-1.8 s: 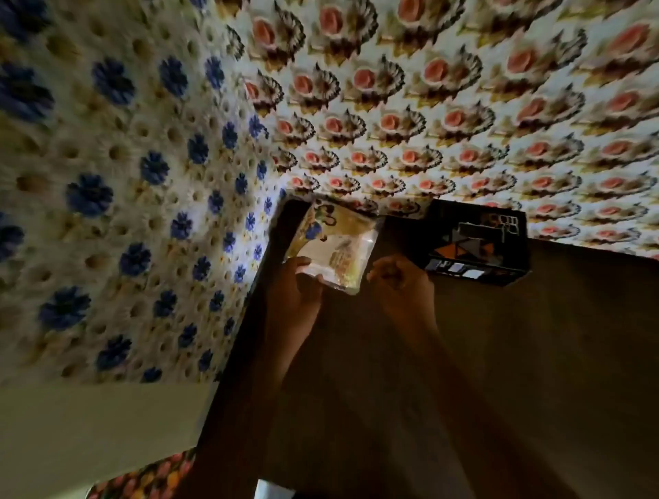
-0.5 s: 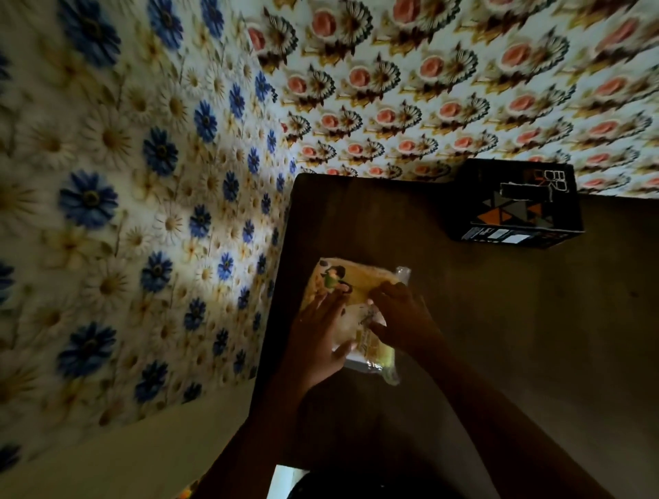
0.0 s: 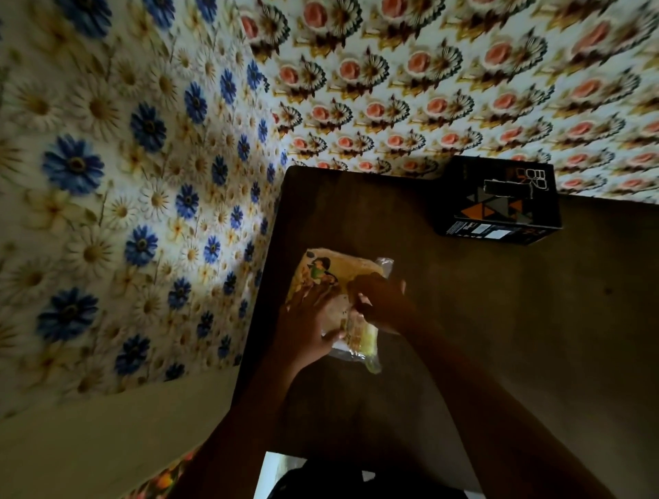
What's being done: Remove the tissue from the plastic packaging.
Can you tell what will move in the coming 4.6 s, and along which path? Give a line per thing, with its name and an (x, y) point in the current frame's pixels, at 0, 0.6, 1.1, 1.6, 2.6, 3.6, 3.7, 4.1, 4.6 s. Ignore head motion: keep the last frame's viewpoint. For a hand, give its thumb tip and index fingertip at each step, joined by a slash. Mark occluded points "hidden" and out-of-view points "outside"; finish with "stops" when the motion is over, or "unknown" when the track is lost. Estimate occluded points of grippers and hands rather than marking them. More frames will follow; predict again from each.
clear and yellow plastic packaging: (338, 303) (349, 310) (350, 307) (355, 307) (351, 305) (359, 318) (358, 325) (320, 310) (327, 320)
stack of white tissues with orange border: (335, 305) (343, 306) (344, 304) (344, 304) (343, 304) (349, 317) (350, 322) (364, 326) (442, 349)
left hand: (346, 330)/(336, 284) (349, 331)/(334, 283) (346, 327)/(335, 288) (347, 327)/(336, 288) (330, 296)/(301, 282) (307, 274)/(324, 287) (301, 278)/(318, 292) (319, 302)/(312, 273) (342, 324)/(315, 290)
right hand: (359, 304)/(355, 303) (426, 328)/(425, 328) (395, 317)/(410, 297) (420, 305)/(414, 303) (378, 306)/(384, 311) (360, 322)/(372, 306) (360, 324)/(370, 310) (375, 331)/(382, 311) (452, 355)/(456, 334)

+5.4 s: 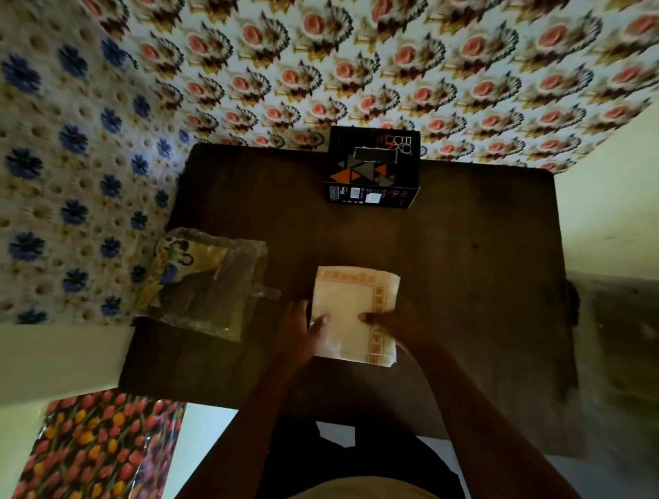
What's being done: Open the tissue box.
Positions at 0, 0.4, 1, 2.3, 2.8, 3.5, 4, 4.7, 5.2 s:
black cardboard tissue box: (373, 168) (373, 168) (373, 168) (368, 200) (365, 200) (369, 203) (379, 208) (374, 188) (372, 175)
left hand: (329, 314)/(312, 303) (324, 318)/(307, 298) (333, 203)/(311, 186) (331, 210)/(324, 214) (326, 206)/(318, 213) (329, 212)/(321, 212) (339, 208)/(327, 219) (329, 195)/(324, 184) (374, 174)/(366, 169)
right hand: (360, 319)/(369, 302) (360, 311)/(389, 289) (387, 200)/(408, 193) (418, 197)/(415, 193) (412, 200)/(414, 193) (418, 205)/(427, 168) (437, 218)/(442, 185) (440, 215)/(474, 187) (414, 210)/(463, 172)

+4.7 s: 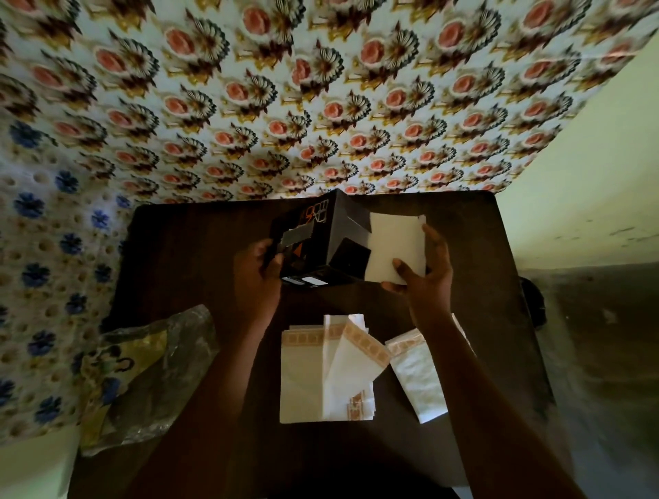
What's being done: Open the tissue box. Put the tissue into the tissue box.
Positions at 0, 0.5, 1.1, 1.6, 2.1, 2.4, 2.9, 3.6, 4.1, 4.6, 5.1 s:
black cardboard tissue box: (327, 240) (322, 229) (311, 224) (307, 221) (316, 224) (316, 215) (313, 215) (327, 221) (330, 225) (317, 220) (317, 221)
left hand: (282, 254)/(276, 242) (321, 234)/(315, 226) (299, 252)/(290, 233) (277, 232)/(258, 199) (312, 248)/(272, 209) (298, 234)/(273, 194) (293, 232)/(261, 203) (345, 311)/(316, 291) (333, 266)/(292, 265) (282, 245)/(267, 241) (411, 382)/(389, 364)
right hand: (395, 260)/(423, 228) (368, 260)/(410, 216) (342, 251)/(358, 204) (332, 249)/(341, 171) (335, 247)/(365, 189) (337, 237)/(350, 201) (335, 238)/(361, 200) (409, 306)/(421, 291) (424, 324)/(435, 297) (433, 333)/(437, 310) (450, 369)/(465, 343)

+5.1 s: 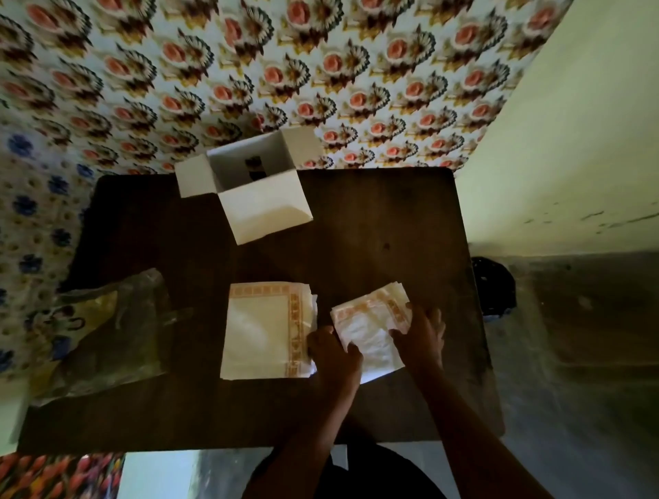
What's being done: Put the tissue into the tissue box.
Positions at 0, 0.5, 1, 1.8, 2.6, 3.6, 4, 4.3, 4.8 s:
single white tissue with orange border: (373, 331) (374, 334) (341, 308) (280, 291) (287, 322) (270, 332) hidden hidden hidden
left hand: (351, 343)/(333, 328) (351, 339)/(339, 327) (307, 319)/(304, 307) (249, 325)/(258, 327) (249, 334)/(241, 318) (237, 337)/(227, 322) (231, 327)/(222, 317) (226, 326)/(223, 321) (250, 328)/(233, 327)
right hand: (391, 333)/(409, 309) (394, 326)/(403, 313) (388, 315)/(381, 314) (298, 265)/(301, 268) (279, 299)/(274, 285) (290, 315)/(302, 289) (296, 319)/(305, 311) (301, 326)/(305, 323) (288, 329)/(310, 314)

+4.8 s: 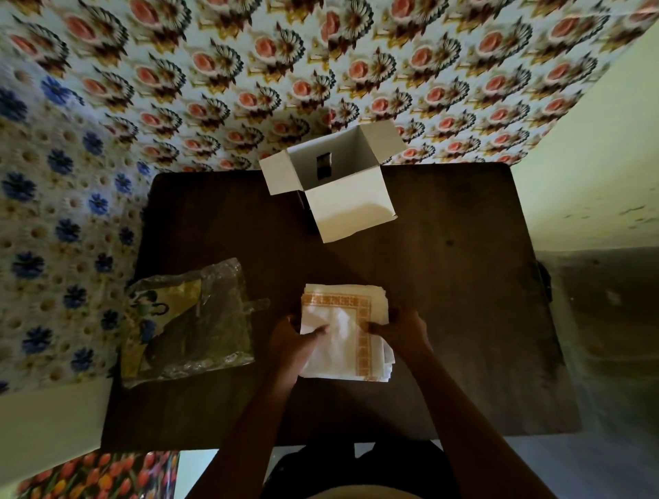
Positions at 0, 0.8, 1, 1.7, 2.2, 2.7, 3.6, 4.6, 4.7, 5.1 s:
stack of white tissues with orange border: (346, 332) (347, 336) (346, 332) (343, 318) (343, 289) (329, 182) (324, 109) (345, 126) (344, 126) (339, 129)
left hand: (330, 327)/(308, 326) (332, 334)/(327, 324) (324, 341)/(320, 323) (327, 332)/(304, 307) (319, 304)/(296, 267) (309, 206)/(274, 161) (313, 148)/(279, 120) (320, 174)/(313, 154) (318, 177)/(312, 147) (343, 182)/(307, 127)
right hand: (366, 328)/(382, 312) (360, 331)/(382, 314) (358, 336)/(382, 296) (361, 335)/(362, 309) (362, 307)/(365, 292) (354, 201)/(366, 170) (346, 141)/(353, 128) (359, 146)/(371, 136) (369, 138)/(369, 132) (350, 145)/(361, 135)

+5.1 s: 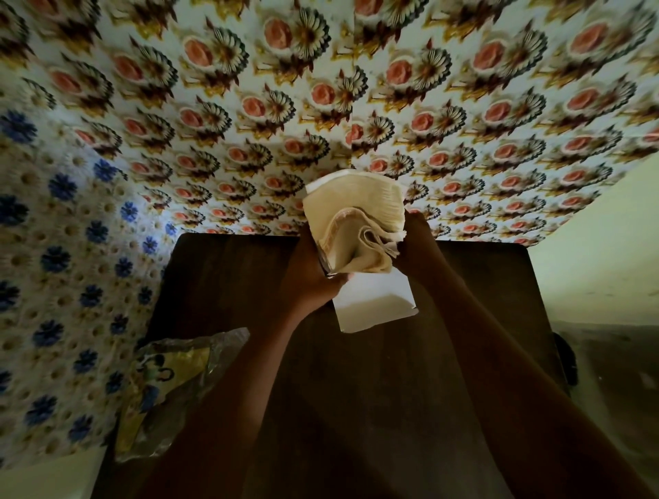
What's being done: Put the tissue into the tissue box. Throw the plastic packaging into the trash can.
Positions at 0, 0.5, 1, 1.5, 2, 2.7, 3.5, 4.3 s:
stack of white tissues with orange border: (356, 224) (359, 223) (359, 227) (354, 246) (354, 246) (354, 246) hidden hidden
black cardboard tissue box: (364, 272) (363, 266) (363, 265) (363, 265) (361, 266) (358, 267) (360, 254) (357, 258)
left hand: (357, 272)/(326, 218) (354, 255)/(320, 206) (346, 240)/(313, 214) (331, 263)/(333, 235) (329, 258)/(281, 239) (310, 293)/(331, 251) (324, 239)/(321, 214) (334, 235)/(317, 213)
right hand: (366, 239)/(377, 226) (373, 243)/(385, 215) (368, 235)/(382, 204) (366, 253)/(364, 237) (393, 232)/(416, 209) (399, 279)/(377, 238) (388, 251)/(384, 213) (380, 251)/(382, 215)

